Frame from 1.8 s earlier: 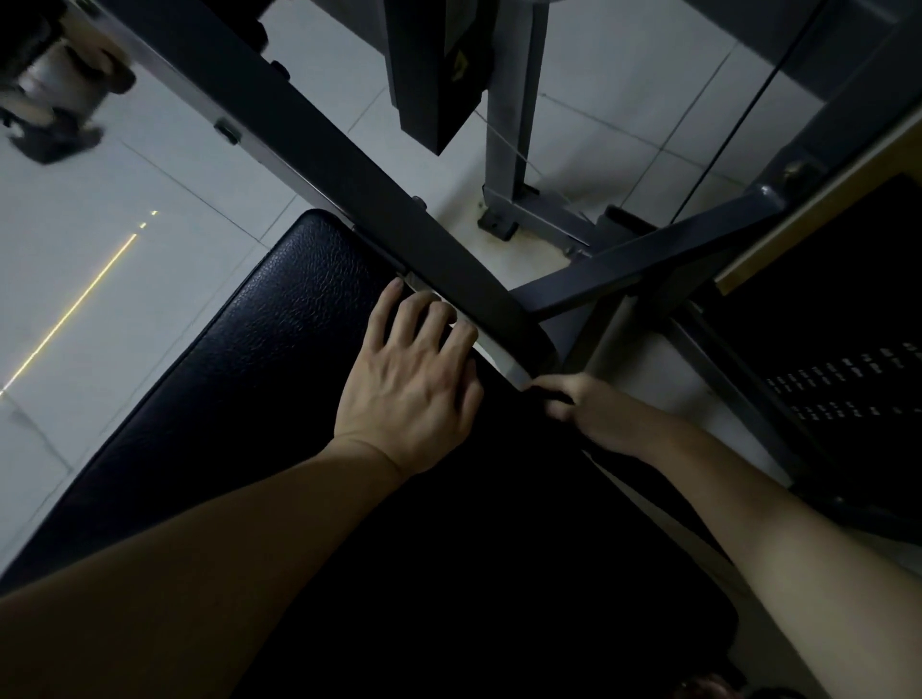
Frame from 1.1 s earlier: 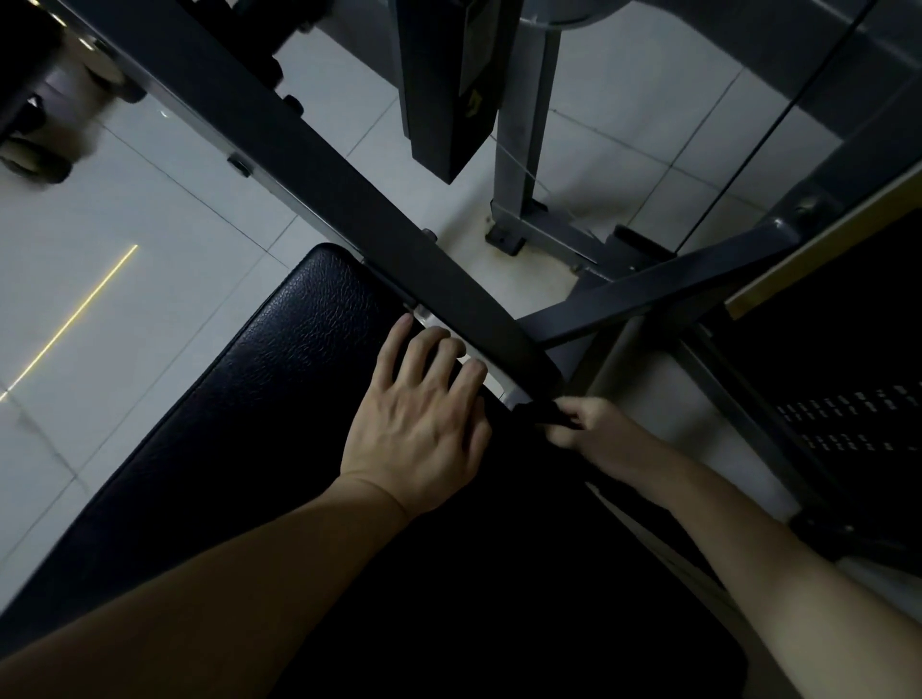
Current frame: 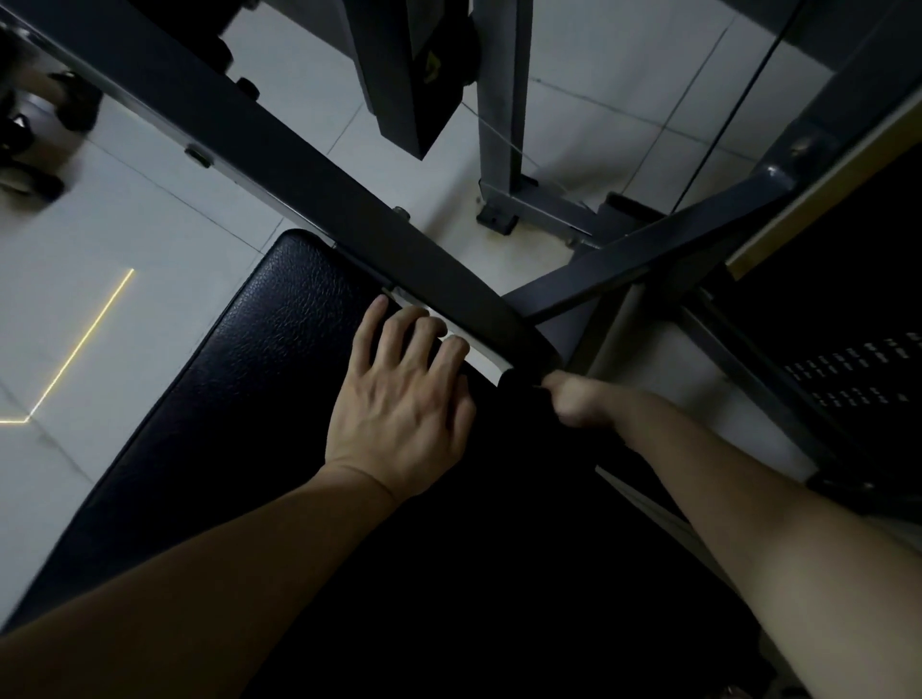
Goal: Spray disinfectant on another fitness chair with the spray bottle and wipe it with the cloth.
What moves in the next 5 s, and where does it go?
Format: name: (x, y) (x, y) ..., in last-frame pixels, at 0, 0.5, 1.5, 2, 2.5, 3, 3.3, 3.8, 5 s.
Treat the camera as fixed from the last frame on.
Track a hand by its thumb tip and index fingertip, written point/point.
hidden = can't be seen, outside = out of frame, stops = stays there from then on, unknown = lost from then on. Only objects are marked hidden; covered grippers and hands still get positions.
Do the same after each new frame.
black cloth: (527, 399) (588, 399) (586, 428) (572, 401) (550, 421) (584, 431) (616, 434) (705, 432) (690, 473)
left hand: (462, 389)/(448, 357) (460, 386)/(446, 355) (462, 385)/(447, 356) (462, 384)/(446, 357) (464, 383)/(448, 356) (463, 383)/(446, 356) (460, 382)/(444, 356) (508, 424)/(497, 383) (544, 441)/(518, 419)
right hand: (543, 390)/(534, 386) (572, 365)/(572, 385) (559, 428)/(572, 453) (571, 387)/(555, 417) (532, 387)/(536, 418) (569, 394)/(572, 434) (642, 374)/(633, 402) (734, 431)/(714, 421) (690, 476)/(674, 472)

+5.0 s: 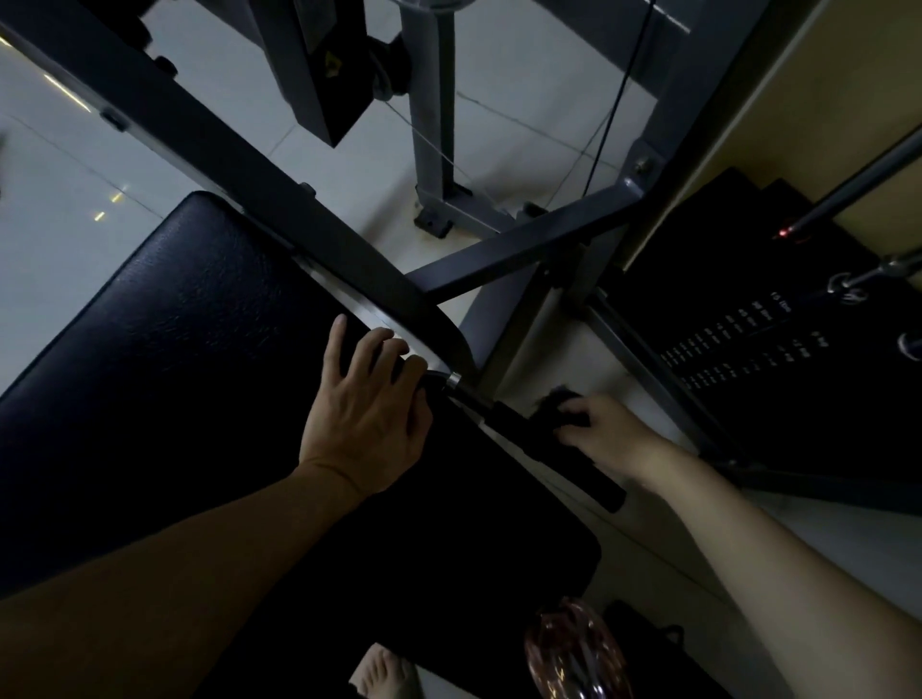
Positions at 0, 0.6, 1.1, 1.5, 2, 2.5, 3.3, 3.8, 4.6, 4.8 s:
black cloth: (556, 427) (513, 413) (582, 465) (496, 387) (515, 420) (583, 462) (634, 450) (506, 408) (601, 494) (566, 453)
right hand: (555, 429)/(544, 426) (522, 390)/(512, 405) (571, 436)/(568, 453) (496, 363)/(489, 376) (502, 379)/(501, 403) (576, 443)/(578, 450) (637, 424)/(631, 427) (511, 381)/(504, 396) (621, 491)/(607, 475) (585, 450)/(571, 442)

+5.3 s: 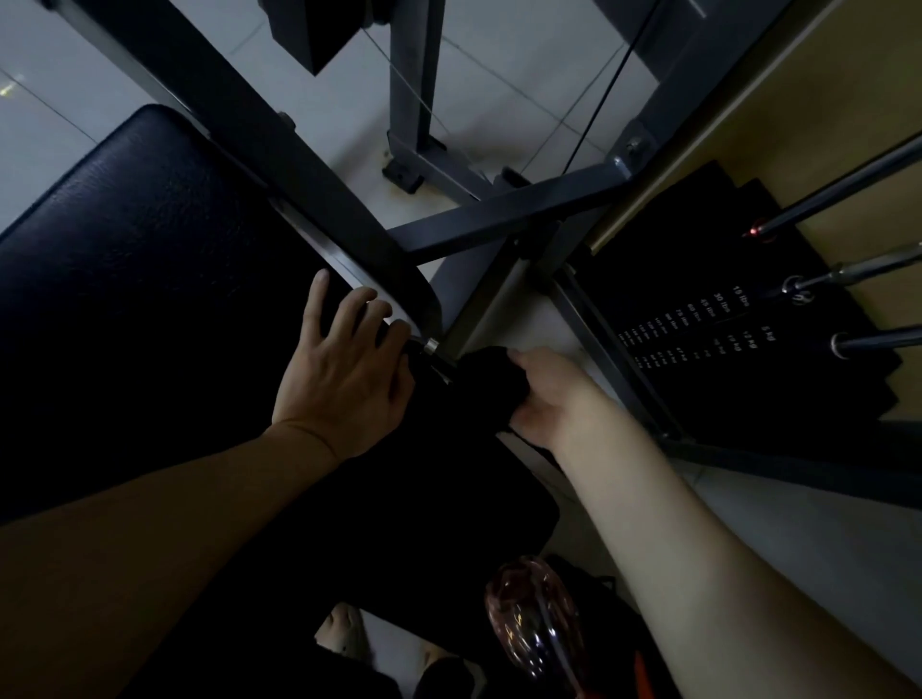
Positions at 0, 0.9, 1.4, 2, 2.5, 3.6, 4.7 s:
black cloth: (490, 389) (484, 392) (483, 393) (515, 413) (566, 438) (564, 427) (605, 443)
right hand: (508, 360)/(486, 361) (486, 356)/(490, 377) (470, 361)/(476, 388) (483, 367)/(480, 407) (545, 407)/(537, 416) (582, 419)/(582, 409) (657, 417)/(653, 422)

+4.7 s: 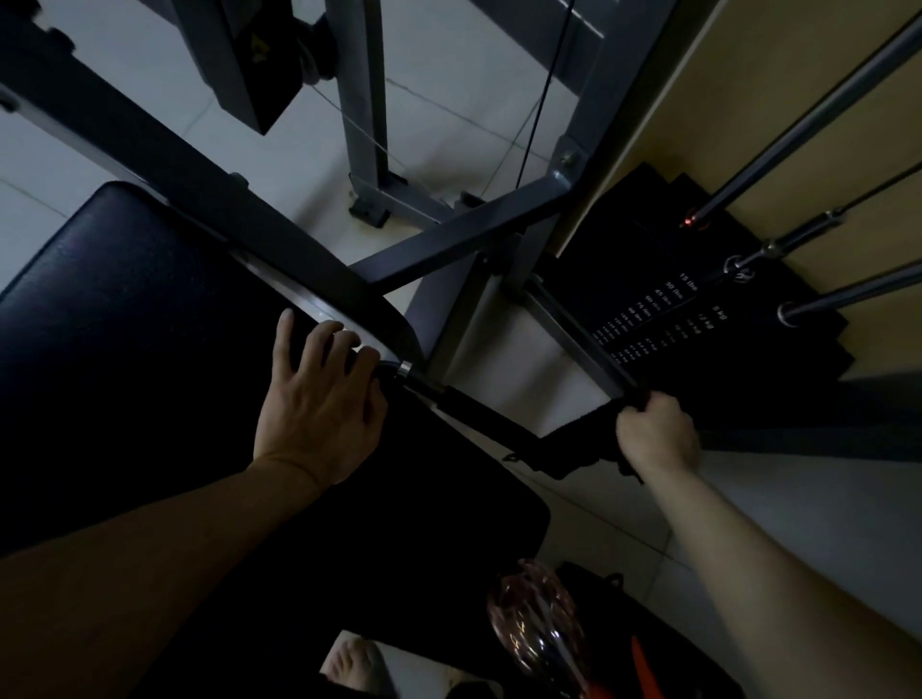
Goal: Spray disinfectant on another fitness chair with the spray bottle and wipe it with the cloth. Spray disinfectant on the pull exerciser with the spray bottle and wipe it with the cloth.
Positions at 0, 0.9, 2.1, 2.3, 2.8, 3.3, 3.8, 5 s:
black cloth: (588, 440) (532, 440) (455, 394) (440, 398) (431, 573) (456, 632) outside hidden
clear pink spray bottle with white and red trigger: (540, 627) (540, 627) (540, 627) (540, 627) (540, 627) (549, 607) outside hidden
left hand: (380, 380)/(358, 368) (381, 374)/(360, 364) (380, 377)/(360, 358) (380, 378)/(360, 355) (437, 453)/(498, 477) (418, 641)/(407, 610) outside unknown
right hand: (632, 407)/(630, 412) (525, 417)/(519, 417) (466, 373)/(463, 378) (442, 381)/(433, 380) (410, 558)/(387, 514) outside/(615, 654) outside unknown

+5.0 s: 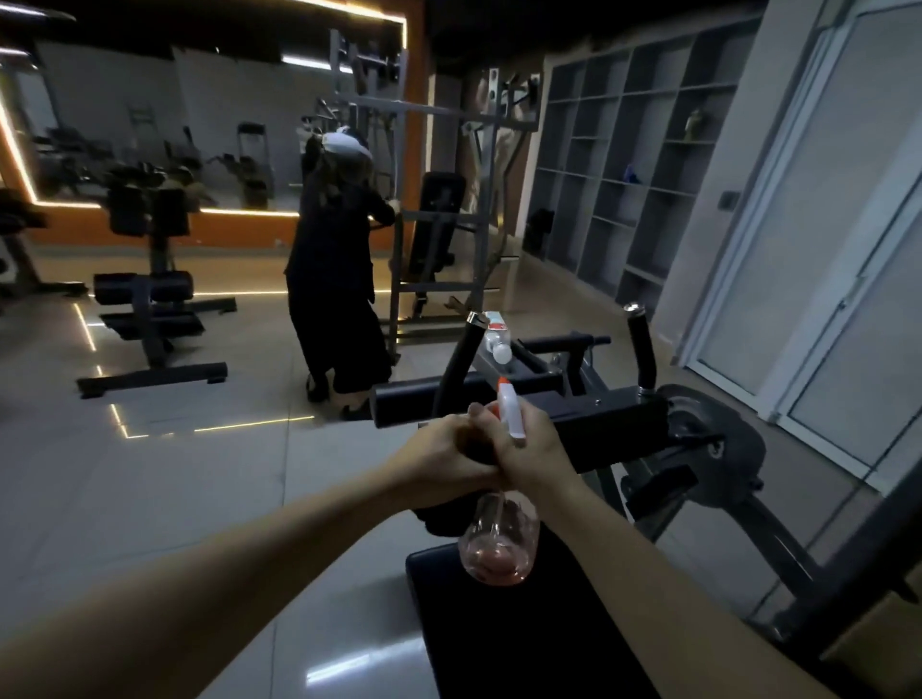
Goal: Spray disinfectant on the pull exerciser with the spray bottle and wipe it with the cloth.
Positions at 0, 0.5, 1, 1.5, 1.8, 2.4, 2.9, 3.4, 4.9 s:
black cloth: (454, 497) (365, 431) (371, 437) (384, 421) (397, 409) (425, 411) (434, 415) (424, 415) (363, 410)
clear pink spray bottle with white and red trigger: (501, 519) (469, 544) (456, 537) (454, 496) (483, 475) (576, 425) (590, 390) (590, 424) (464, 503)
left hand: (517, 474)/(517, 451) (402, 406)/(399, 414) (407, 411)/(404, 421) (420, 393)/(419, 401) (434, 382)/(436, 372) (457, 381)/(456, 383) (462, 385)/(455, 391) (452, 386)/(453, 374) (398, 382)/(395, 387)
right hand: (471, 408)/(479, 421) (442, 459)/(449, 470) (444, 458)/(445, 469) (460, 417)/(460, 426) (486, 400)/(489, 409) (542, 361)/(537, 366) (554, 344)/(540, 328) (555, 381)/(545, 374) (437, 450)/(443, 452)

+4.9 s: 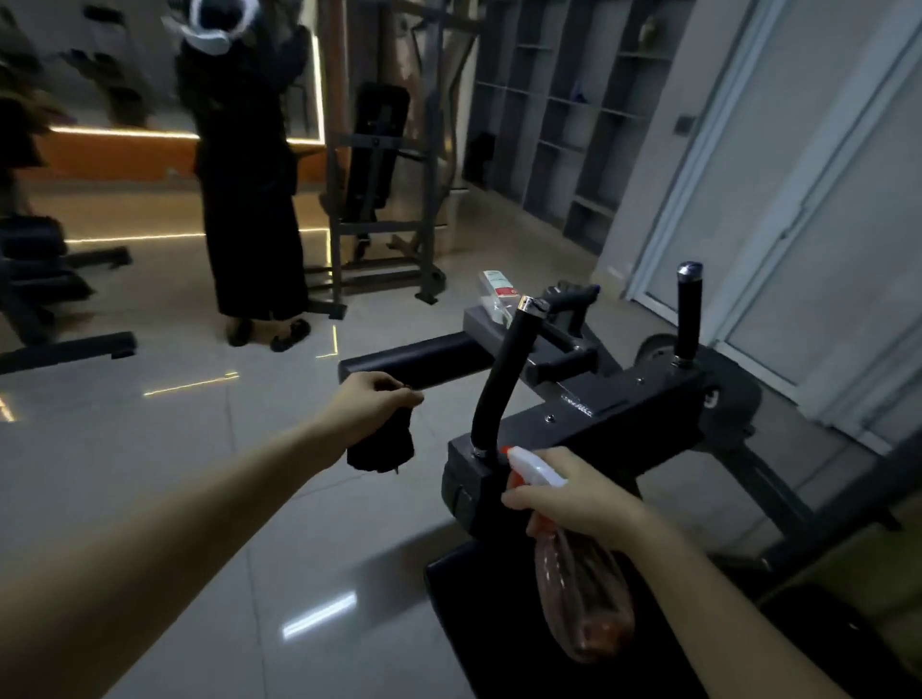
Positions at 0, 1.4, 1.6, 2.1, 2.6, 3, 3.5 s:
black cloth: (380, 438) (385, 380) (410, 357) (455, 314) (510, 265) (551, 290) (544, 347)
clear pink spray bottle with white and red trigger: (576, 581) (421, 532) (448, 520) (615, 430) (629, 358) (627, 348) (627, 348)
left hand: (423, 394)/(417, 399) (387, 361)/(400, 344) (403, 354)/(418, 330) (476, 285)/(476, 278) (514, 258)/(505, 236) (570, 313)/(559, 267) (560, 320)/(552, 311)
right hand: (507, 494)/(512, 494) (438, 386)/(457, 417) (465, 383)/(485, 413) (613, 318)/(622, 341) (613, 284)/(622, 298) (605, 327)/(657, 283) (588, 331)/(573, 336)

